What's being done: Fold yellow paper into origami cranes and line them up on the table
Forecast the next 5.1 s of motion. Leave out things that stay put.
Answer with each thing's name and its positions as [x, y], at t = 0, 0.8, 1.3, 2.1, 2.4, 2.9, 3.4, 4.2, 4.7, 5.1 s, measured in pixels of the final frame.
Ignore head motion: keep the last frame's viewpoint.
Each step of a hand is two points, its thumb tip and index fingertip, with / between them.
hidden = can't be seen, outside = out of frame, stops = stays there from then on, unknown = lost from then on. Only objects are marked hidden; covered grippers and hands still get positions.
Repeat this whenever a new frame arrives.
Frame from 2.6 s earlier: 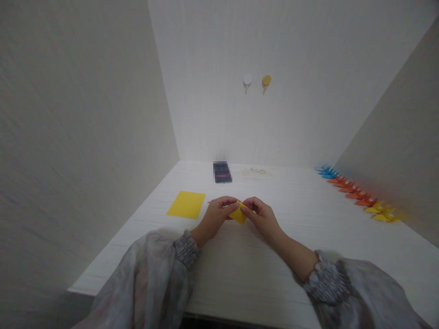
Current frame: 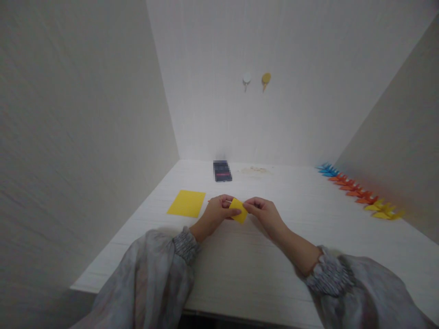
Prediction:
folded yellow origami paper: [239, 210] [234, 204] [243, 202] [240, 212] [240, 212] stops
left hand: [243, 212]/[237, 203] [231, 194]/[233, 199] [238, 203]/[236, 204] [242, 208]/[237, 209] [242, 208]/[237, 208] [243, 216]/[239, 203] [242, 215]/[237, 201] [238, 206]/[234, 197] [241, 209]/[235, 196] [238, 204]/[237, 198]

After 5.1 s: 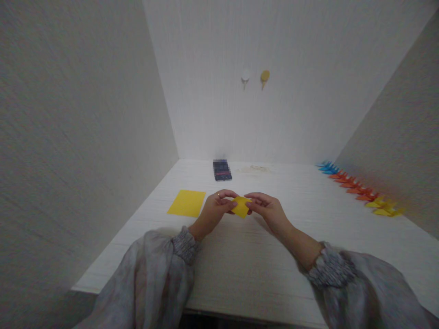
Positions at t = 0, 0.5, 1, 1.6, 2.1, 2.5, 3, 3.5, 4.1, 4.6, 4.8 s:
left hand: [238, 203]/[237, 197] [237, 202]/[238, 196] [239, 205]/[239, 201] [239, 207]/[237, 205] [241, 207]/[241, 203] [237, 204]/[238, 204] [241, 208]/[242, 206] stops
right hand: [248, 204]/[245, 198] [247, 204]/[245, 198] [246, 206]/[244, 200] [250, 206]/[248, 204] [252, 207]/[250, 207] [253, 205]/[252, 204] [252, 205]/[252, 205] [252, 205]/[250, 204] stops

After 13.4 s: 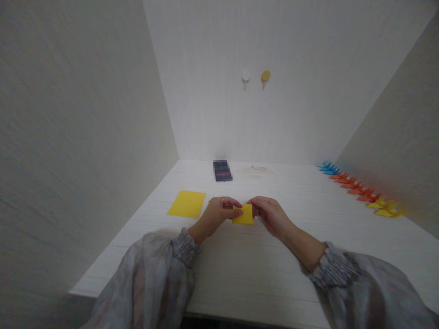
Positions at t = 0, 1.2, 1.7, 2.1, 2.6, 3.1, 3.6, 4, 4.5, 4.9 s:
right hand: [252, 200]/[248, 206] [251, 205]/[249, 206] [248, 205]/[247, 208] stops

